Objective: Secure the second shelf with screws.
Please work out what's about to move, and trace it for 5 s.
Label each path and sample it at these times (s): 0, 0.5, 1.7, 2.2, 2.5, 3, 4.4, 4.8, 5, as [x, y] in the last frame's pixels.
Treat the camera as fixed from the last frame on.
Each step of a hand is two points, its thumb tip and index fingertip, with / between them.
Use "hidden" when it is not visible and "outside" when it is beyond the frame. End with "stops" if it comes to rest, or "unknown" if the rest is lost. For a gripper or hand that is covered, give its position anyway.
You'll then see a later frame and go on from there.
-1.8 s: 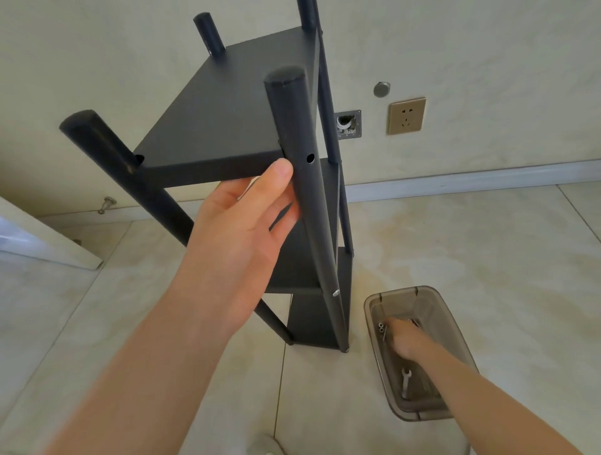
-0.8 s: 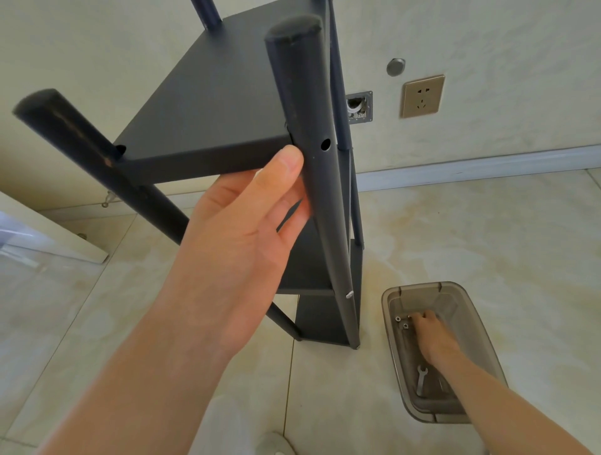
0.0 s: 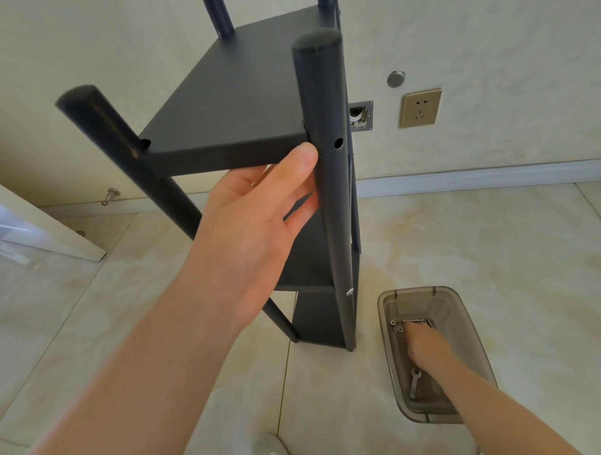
black three-tier shelf rack: [299, 202] [283, 235] [280, 243] [280, 243] [278, 247] [280, 248] [281, 253] stops
silver screw: hidden hidden [354, 163] [337, 154] [330, 152] [333, 153] [328, 149] [330, 153] [331, 154]
left hand: [312, 159]/[329, 151] [307, 152]/[314, 139] [287, 144]/[308, 138] [287, 143]/[311, 135] [284, 145]/[311, 139] [285, 142]/[315, 135] [288, 148]/[312, 138] [287, 145]/[304, 139] [283, 144]/[308, 137]
right hand: [417, 339]/[408, 332] [385, 300]/[378, 305] [356, 187]/[372, 173] [332, 169]/[346, 155] [322, 163]/[332, 151] [322, 165]/[328, 156] [318, 153]/[323, 148] [313, 147]/[330, 151] [336, 152]/[335, 152]

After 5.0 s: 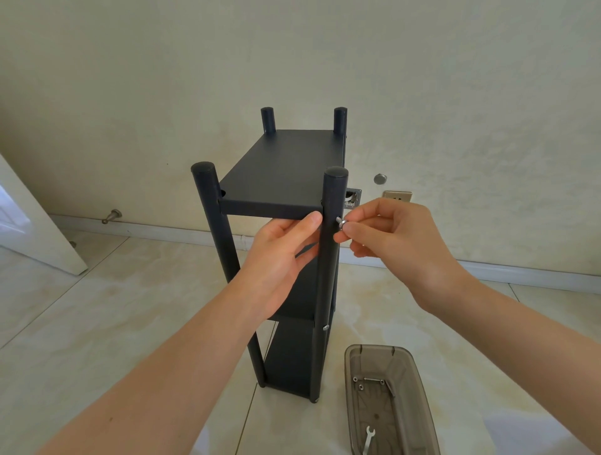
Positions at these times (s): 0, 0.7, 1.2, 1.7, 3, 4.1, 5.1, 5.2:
black three-tier shelf rack: [300, 272] [302, 273] [301, 272] [301, 270] [304, 272] [323, 251] [311, 269] [310, 274]
left hand: [318, 212]/[331, 211] [318, 213]/[331, 212] [315, 214]/[320, 210] [316, 223]/[304, 212] [335, 217]/[320, 190] [340, 210]/[324, 205] [344, 215]/[328, 195] [343, 215]/[327, 193]
right hand: [343, 221]/[344, 222] [342, 220]/[344, 221] [334, 213]/[347, 184] [331, 222]/[325, 191] [372, 290]/[366, 289] [365, 388]/[360, 382] [384, 351]/[381, 352] [374, 325]/[373, 322]

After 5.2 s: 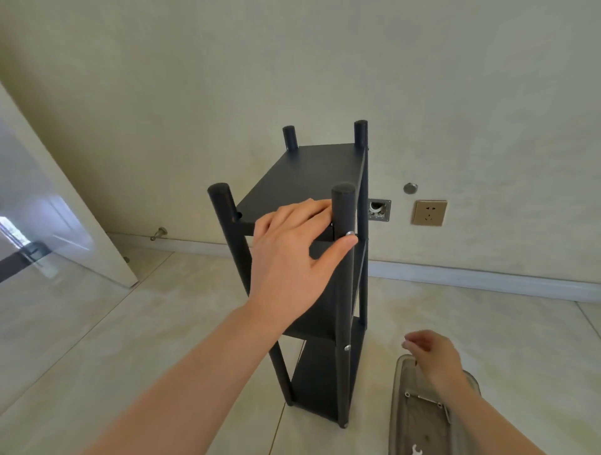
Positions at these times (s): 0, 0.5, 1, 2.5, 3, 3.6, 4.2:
black three-tier shelf rack: [321, 291] [306, 296] [253, 277] [180, 314] [189, 331] [237, 331] [252, 341]
silver screw: [350, 234] [344, 234] [248, 206] [83, 297] [87, 316] [155, 366] [179, 412]
left hand: [352, 230]/[339, 208] [344, 231]/[332, 202] [246, 204]/[247, 192] [82, 298]/[90, 293] [81, 319]/[89, 301] [154, 368]/[162, 356] [176, 416]/[185, 404]
right hand: [405, 345]/[404, 342] [347, 267]/[335, 272] [291, 266]/[283, 270] [196, 310]/[195, 302] [201, 333]/[200, 322] [237, 337]/[238, 340] [220, 339]/[219, 341]

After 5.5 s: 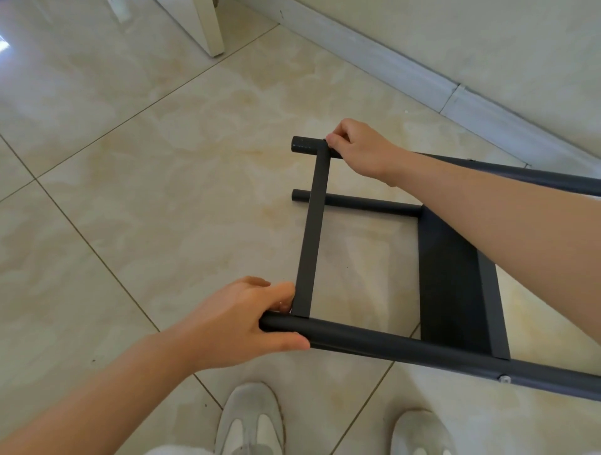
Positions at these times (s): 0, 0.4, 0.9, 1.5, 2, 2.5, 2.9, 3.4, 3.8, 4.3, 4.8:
black three-tier shelf rack: [455, 277] [455, 281] [454, 284] [458, 280] [458, 268] [459, 267] [458, 267] [457, 268] [457, 267] [455, 264] [454, 263]
left hand: [311, 345]/[297, 328] [308, 350]/[274, 328] [305, 356]/[274, 312] [305, 356]/[307, 275] [305, 355]/[307, 275] [306, 355]/[307, 276] [306, 354]/[307, 277] [306, 356]/[307, 278] stops
right hand: [329, 133]/[332, 144] [322, 141]/[325, 153] [315, 148]/[319, 159] [328, 177]/[333, 179] [322, 314]/[310, 316] [301, 318]/[295, 321] [298, 322]/[292, 328] [295, 324]/[291, 333] stops

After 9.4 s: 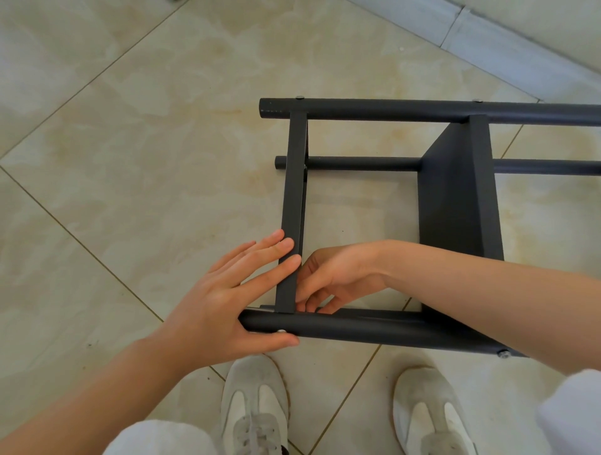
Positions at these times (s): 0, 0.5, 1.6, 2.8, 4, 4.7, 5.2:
black three-tier shelf rack: [459, 216] [459, 215] [459, 216] [460, 216] [558, 178] hidden hidden
left hand: [300, 331]/[295, 256] [301, 331]/[295, 257] [301, 330]/[294, 257] [303, 340]/[241, 252] [311, 236]/[269, 146] unknown
right hand: [289, 303]/[290, 312] [286, 302]/[282, 313] [287, 304]/[286, 313] [298, 303]/[288, 309] [339, 263]/[321, 260] unknown

